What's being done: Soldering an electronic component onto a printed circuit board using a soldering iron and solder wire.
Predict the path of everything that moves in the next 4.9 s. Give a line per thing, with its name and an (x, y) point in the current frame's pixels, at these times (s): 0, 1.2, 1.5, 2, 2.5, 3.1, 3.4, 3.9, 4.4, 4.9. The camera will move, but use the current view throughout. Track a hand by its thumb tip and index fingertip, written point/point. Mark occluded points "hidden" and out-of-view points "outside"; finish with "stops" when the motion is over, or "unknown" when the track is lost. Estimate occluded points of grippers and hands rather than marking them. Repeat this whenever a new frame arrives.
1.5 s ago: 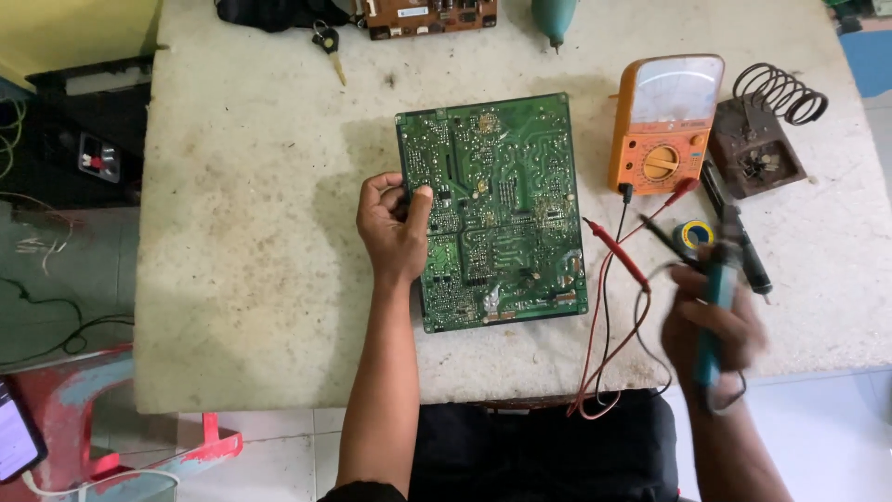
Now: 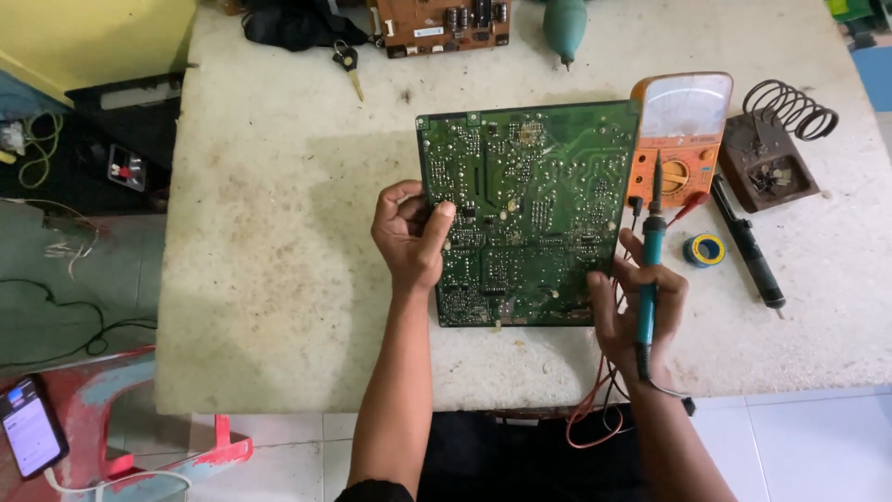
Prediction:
teal soldering iron: (649, 265) (622, 287) (621, 288) (651, 264) (634, 241) (629, 245) stops
left hand: (447, 206)/(424, 188) (474, 216)/(431, 158) stops
right hand: (594, 277)/(634, 275) (628, 313)/(631, 269) (630, 313)/(630, 270) (663, 288)/(664, 245) (644, 265)/(649, 223) (631, 262)/(638, 220) stops

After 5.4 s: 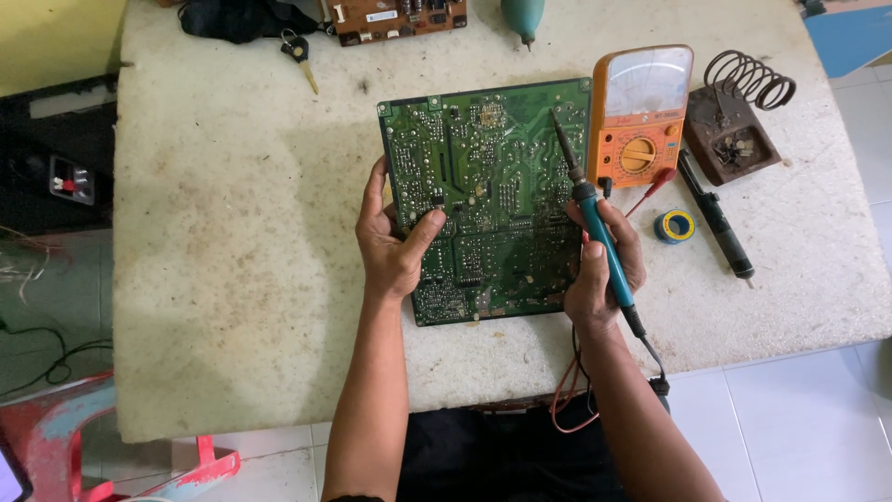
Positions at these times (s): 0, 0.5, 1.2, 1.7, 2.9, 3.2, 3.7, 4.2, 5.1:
teal soldering iron: (596, 227) (594, 225) (594, 237) (599, 252) (607, 244) (605, 244) (607, 244) (608, 251) (602, 245)
right hand: (596, 242)/(605, 201) (595, 243)/(602, 203) (599, 253)/(596, 211) (607, 271)/(608, 235) (621, 261)/(617, 230) (620, 261)/(617, 229) (620, 261)/(617, 230) (626, 265)/(619, 236) (617, 253)/(608, 225)

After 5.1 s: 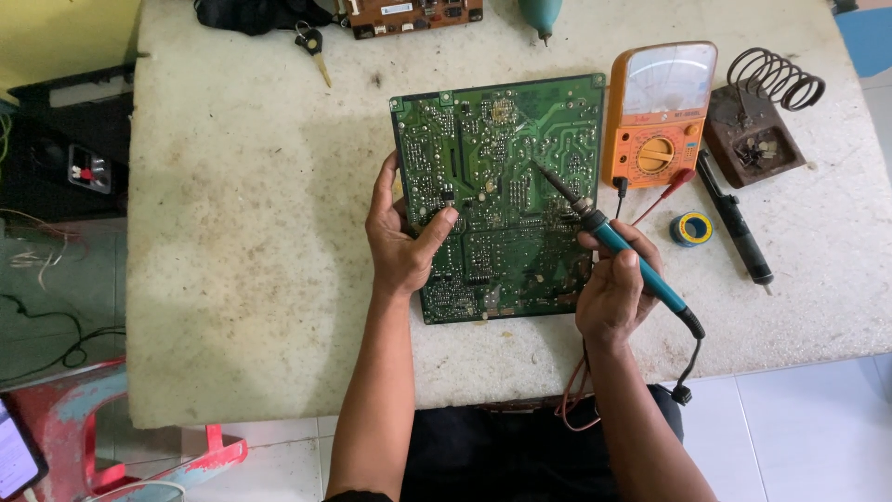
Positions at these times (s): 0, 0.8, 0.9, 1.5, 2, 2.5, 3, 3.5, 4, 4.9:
green printed circuit board: (498, 201) (498, 201) (499, 201) (499, 199) (488, 213) (485, 210) (484, 208) (488, 196) (486, 198) (486, 219)
teal soldering iron: (616, 245) (614, 245) (614, 245) (613, 244) (616, 236) (620, 234) (631, 204) (635, 201) (648, 201) (828, 203)
left hand: (454, 212)/(399, 150) (453, 213)/(398, 151) (453, 213)/(398, 151) (454, 212)/(400, 150) (450, 197)/(398, 159) (440, 157)/(383, 121) (430, 136)/(389, 111) (423, 121)/(401, 100) (418, 123)/(396, 103) (418, 134)/(402, 124)
right hand: (631, 254)/(622, 225) (631, 255)/(623, 226) (631, 255)/(623, 224) (631, 254)/(623, 224) (636, 245)/(622, 216) (639, 236)/(619, 215) (647, 197)/(625, 192) (661, 193)/(630, 186) (695, 191)/(649, 169) (830, 205)/(837, 198)

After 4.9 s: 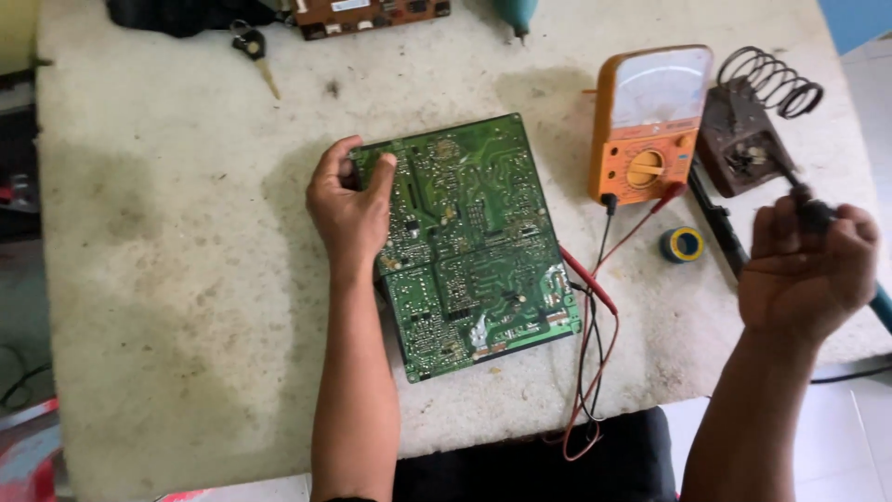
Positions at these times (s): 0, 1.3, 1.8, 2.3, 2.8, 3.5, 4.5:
teal soldering iron: (833, 226) (756, 243) (768, 260) (831, 219) (883, 191) (810, 269) (767, 339)
left hand: (387, 156)/(367, 144) (391, 158)/(368, 145) (393, 158)/(369, 144) (392, 156)/(372, 144) (393, 157)/(368, 143) (392, 159)/(365, 141) (685, 389)/(675, 361)
right hand: (836, 229)/(843, 221) (722, 187)/(748, 206) (765, 201)/(774, 215) (833, 204)/(831, 216) outside/(853, 156) (874, 236)/(781, 231) (805, 338)/(738, 283)

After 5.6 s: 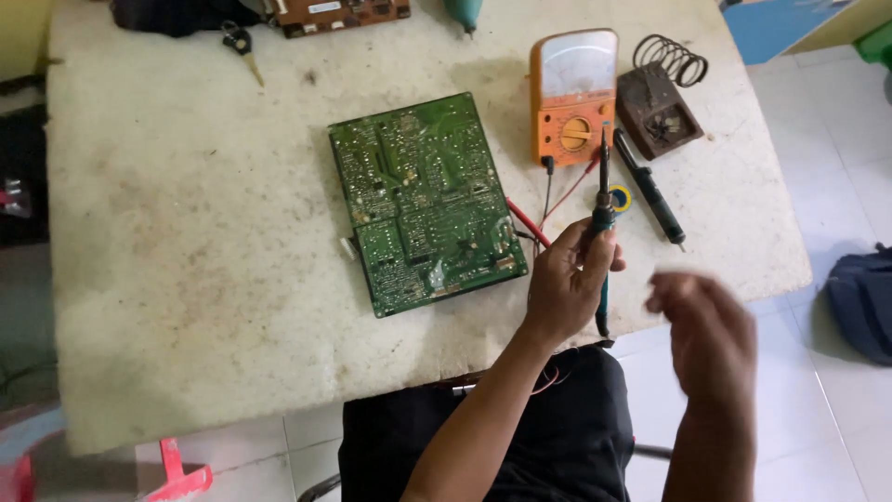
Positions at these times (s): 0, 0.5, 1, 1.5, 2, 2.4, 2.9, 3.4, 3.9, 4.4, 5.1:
teal soldering iron: (602, 237) (606, 248) (603, 244) (612, 249) (595, 249) (581, 248) (589, 247) stops
left hand: (610, 237)/(616, 236) (612, 245)/(622, 242) (609, 244)/(617, 240) (623, 253)/(624, 263) (603, 251)/(608, 241) (587, 253)/(594, 245) (595, 255)/(601, 247) stops
right hand: (684, 289)/(667, 279) (653, 201)/(591, 194) (656, 189)/(609, 189) (595, 216)/(613, 226) (594, 224)/(602, 214) (597, 225)/(613, 208) (611, 210)/(593, 198) (603, 223)/(581, 219) (604, 217)/(585, 208) (626, 210)/(604, 193) (658, 199)/(636, 185)

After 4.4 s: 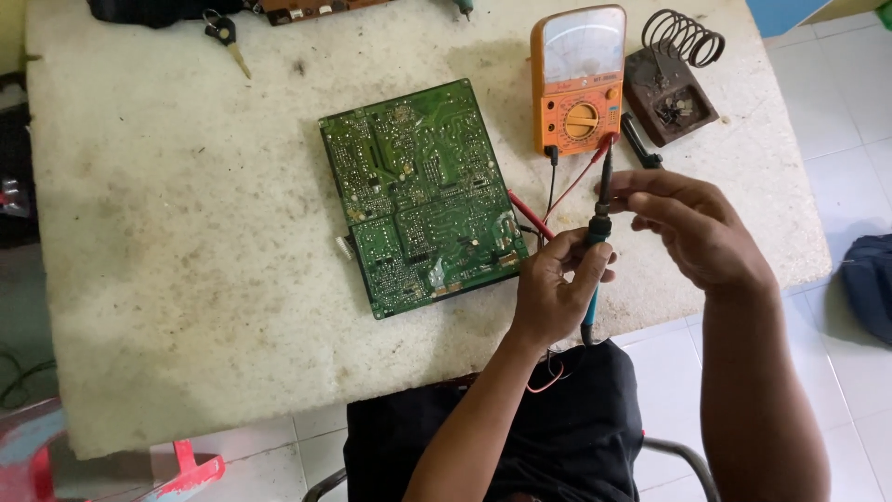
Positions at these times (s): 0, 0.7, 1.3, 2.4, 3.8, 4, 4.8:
teal soldering iron: (598, 243) (597, 243) (601, 243) (595, 196) (548, 163) (538, 170) (543, 170)
blue and yellow solder wire spool: (623, 186) (623, 186) hidden hidden (453, 171) (468, 179) (470, 186)
left hand: (605, 252)/(608, 238) (604, 253)/(608, 241) (609, 254)/(612, 240) (546, 213)/(547, 178) (458, 196)/(440, 167) (458, 189)/(451, 161) (445, 195)/(456, 141)
right hand: (636, 203)/(612, 183) (671, 190)/(647, 174) (624, 204)/(593, 190) (622, 206)/(605, 177) (506, 185)/(542, 148) (496, 201)/(531, 161) (497, 207)/(538, 161)

